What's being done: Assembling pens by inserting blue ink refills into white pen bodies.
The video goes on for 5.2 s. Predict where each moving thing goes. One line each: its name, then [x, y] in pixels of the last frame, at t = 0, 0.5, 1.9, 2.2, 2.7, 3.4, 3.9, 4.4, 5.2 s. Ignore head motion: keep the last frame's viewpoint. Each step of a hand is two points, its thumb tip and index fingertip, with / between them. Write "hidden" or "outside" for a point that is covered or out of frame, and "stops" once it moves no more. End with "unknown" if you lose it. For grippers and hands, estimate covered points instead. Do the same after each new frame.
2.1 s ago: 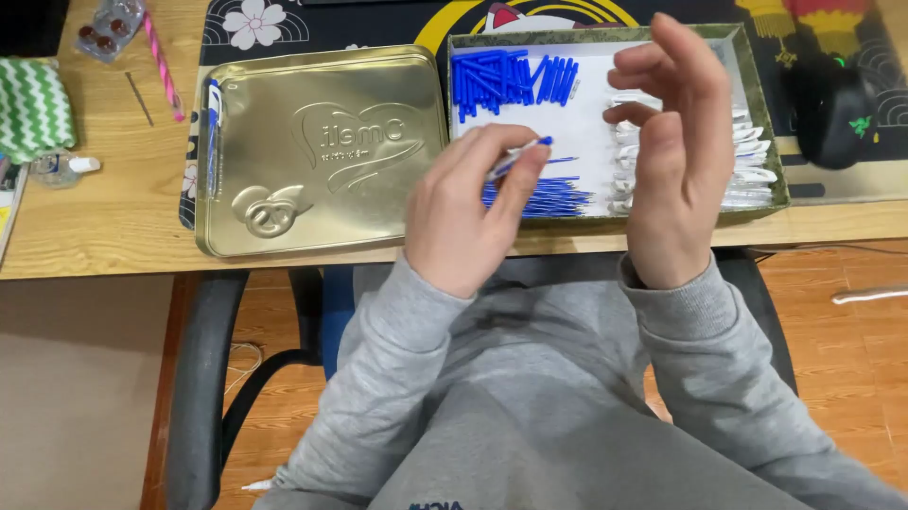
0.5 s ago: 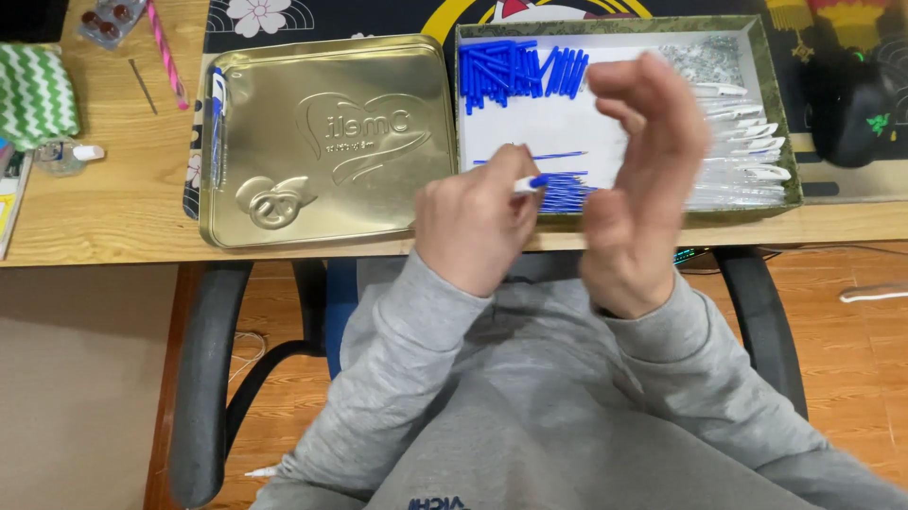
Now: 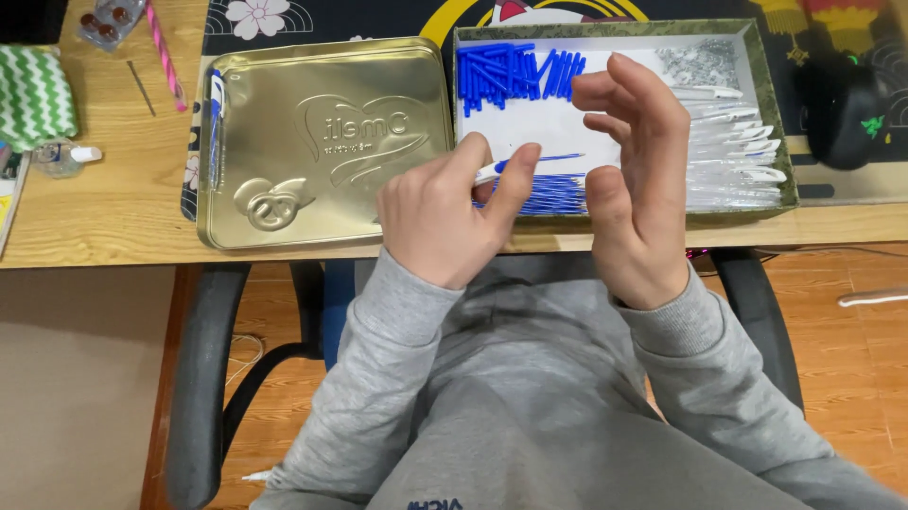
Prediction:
assembled white and blue pen: [484, 174] [413, 105] [307, 116] [265, 105] [228, 98] [242, 89] [231, 82] [222, 86] [223, 87]
left hand: [533, 154]/[472, 196] [414, 129]/[389, 58] [310, 143]/[316, 123] [282, 137]/[277, 125] [263, 129]/[245, 122] [270, 129]/[257, 122] [267, 121]/[253, 90] [259, 125]/[245, 88] [253, 125]/[241, 97]
right hand: [606, 166]/[616, 70] [602, 166]/[614, 75] [534, 187]/[521, 134] [534, 190]/[520, 139] [539, 180]/[523, 136] [534, 190]/[517, 147] [529, 194]/[510, 152] [669, 121]/[674, 89] [686, 121]/[685, 114]

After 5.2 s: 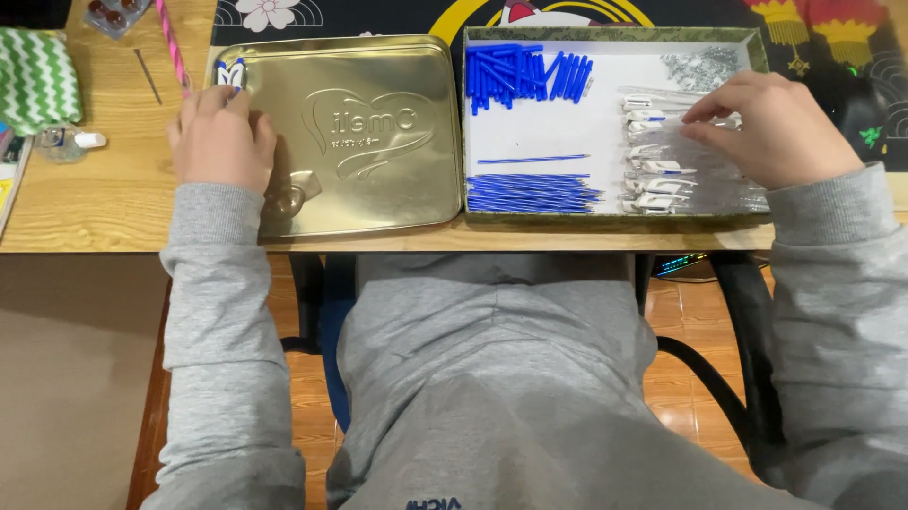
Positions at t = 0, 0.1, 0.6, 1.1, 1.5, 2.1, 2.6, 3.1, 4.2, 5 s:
assembled white and blue pen: [236, 79] [236, 80] [267, 117] [292, 108] [285, 103] [319, 118] [238, 104] [231, 124] stops
clear pen body with white clip: [690, 116] [690, 116] [689, 113] [723, 44] [742, 17] [748, 8] [667, 49] [623, 95] [466, 152] [468, 152]
left hand: [263, 119]/[252, 91] [261, 117]/[249, 95] [260, 131]/[269, 101] [301, 118]/[277, 80] [288, 98]/[268, 98] [280, 140]/[296, 128] [230, 123]/[228, 131] [490, 128]/[472, 76] [486, 148]/[501, 153] [487, 149]/[507, 159]
right hand: [690, 129]/[689, 123] [693, 129]/[695, 119] [698, 124]/[699, 118] [722, 49]/[734, 43] [747, 20]/[737, 48] [746, 17]/[759, 27] [670, 70]/[686, 23] [601, 100]/[625, 84] [552, 111]/[549, 84] [672, 72]/[690, 79]

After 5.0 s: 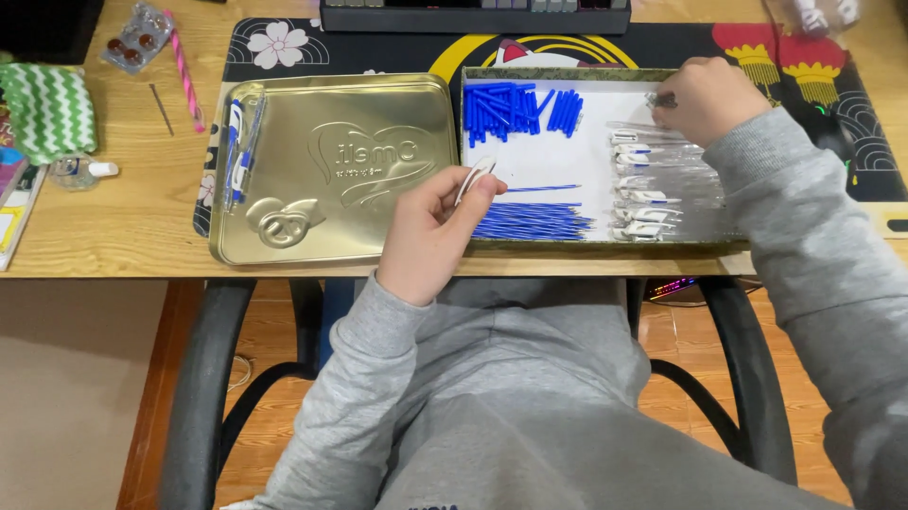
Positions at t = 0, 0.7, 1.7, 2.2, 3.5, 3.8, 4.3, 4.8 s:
clear pen body with white clip: [470, 184] [477, 191] [550, 179] [518, 169] [501, 181] [492, 183] [470, 185] [490, 188]
thin blue ink refill: hidden hidden hidden hidden hidden [531, 182] [523, 157] [596, 103]
small metal spring: hidden hidden [622, 107] [555, 147] hidden hidden hidden hidden
left hand: [488, 181]/[506, 190] [498, 191]/[512, 199] [596, 163]/[591, 164] [556, 158]/[551, 149] [530, 169]/[536, 158] [516, 171]/[528, 159] [508, 160]/[502, 166] [524, 169]/[529, 158]
right hand: [657, 109]/[674, 116] [676, 96]/[672, 107] [620, 116]/[635, 96] [558, 143]/[573, 130] [557, 214]/[557, 207] [563, 186]/[560, 180] [567, 163]/[546, 150] [563, 141]/[576, 119]

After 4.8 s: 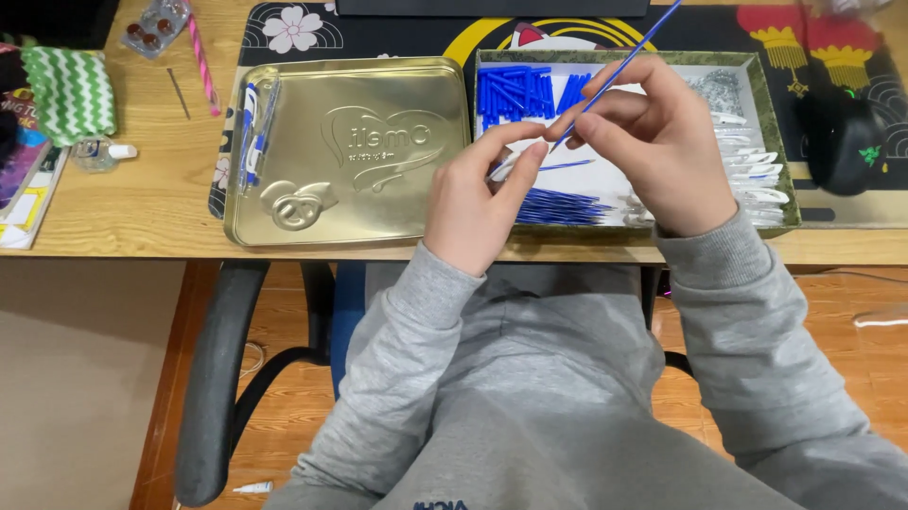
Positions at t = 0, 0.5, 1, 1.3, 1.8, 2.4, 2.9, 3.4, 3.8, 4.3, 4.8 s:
clear pen body with white clip: [502, 167] [493, 165] [471, 161] [449, 162] [461, 166] [471, 151] [490, 159] [530, 160] [514, 168] [530, 151] [562, 168]
thin blue ink refill: [613, 78] [608, 73] [501, 126] hidden hidden hidden hidden hidden hidden hidden hidden
short blue plastic plunger: hidden hidden hidden hidden [559, 93] [555, 62] [570, 85] [593, 120] [570, 122] [537, 142] [589, 157]
left hand: [538, 147]/[543, 137] [529, 142]/[528, 155] [507, 143]/[499, 135] [492, 136]/[493, 131] [507, 144]/[506, 144] [508, 135]/[509, 140] [523, 137]/[525, 129] [560, 151]/[559, 145] [548, 146]/[546, 142] [541, 151]/[543, 144] [578, 177]/[576, 155]
right hand: [579, 118]/[592, 96] [571, 101]/[563, 93] [531, 99]/[523, 79] [534, 115]/[532, 78] [548, 106]/[545, 89] [566, 85]/[569, 76] [560, 118]/[524, 107] [568, 127]/[562, 133] [594, 97]/[595, 100] [558, 159]/[532, 135] [683, 81]/[623, 49]

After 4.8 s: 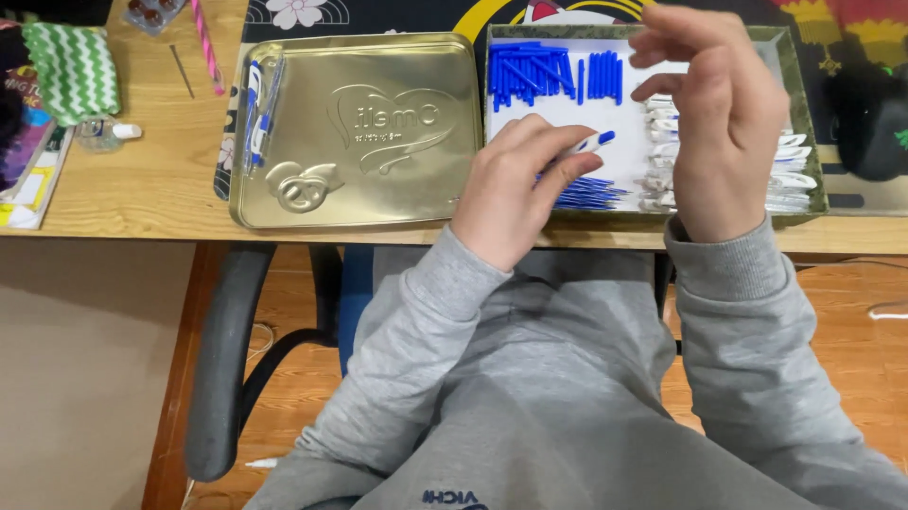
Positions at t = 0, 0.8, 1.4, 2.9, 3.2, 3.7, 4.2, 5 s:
clear pen body with white clip: [576, 149] [329, 91] [275, 65] [270, 97] stops
clear pen body with white clip: hidden hidden hidden [697, 105] [709, 77] [623, 38] [540, 62] [554, 86]
short blue plastic plunger: [604, 137] [336, 78] hidden hidden hidden hidden hidden hidden
left hand: [593, 159]/[591, 136] [327, 96]/[329, 94] [294, 90]/[284, 89] [474, 86]/[482, 82] [487, 80]/[494, 78] [630, 88]/[622, 28] [542, 97]/[531, 87] [549, 111]/[546, 102]
right hand: [713, 53]/[647, 18] [616, 92]/[599, 27] [608, 115]/[602, 79] [672, 114]/[669, 107] [684, 74]/[689, 71] [632, 25]/outside [581, 107]/[582, 73] [563, 184]/[559, 170]

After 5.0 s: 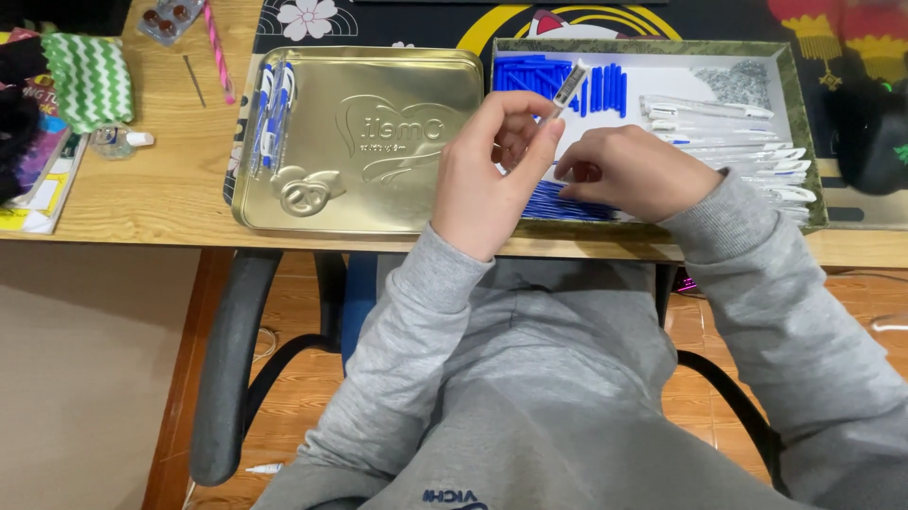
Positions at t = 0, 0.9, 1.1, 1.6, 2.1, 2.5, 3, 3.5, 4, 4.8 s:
clear pen body with white clip: [559, 102] [551, 108] [570, 116] [560, 119] [560, 117] [566, 117] [564, 116] [571, 121] [570, 121] [564, 135]
left hand: [554, 126]/[551, 118] [547, 131]/[548, 106] [564, 140]/[567, 118] [556, 137]/[562, 120] [557, 133]/[561, 124] [565, 136]/[569, 123] [561, 135]/[566, 119] [566, 139]/[571, 123] [566, 140]/[571, 124] [562, 149]/[563, 128]
right hand: [567, 194]/[563, 181] [715, 92]/[734, 86] [717, 92]/[730, 89] [729, 83]/[733, 87] [731, 86]/[735, 87] [729, 87]/[738, 90] [724, 82]/[748, 73] [742, 73]/[735, 74] [741, 79]/[740, 77] [616, 111]/[615, 117]

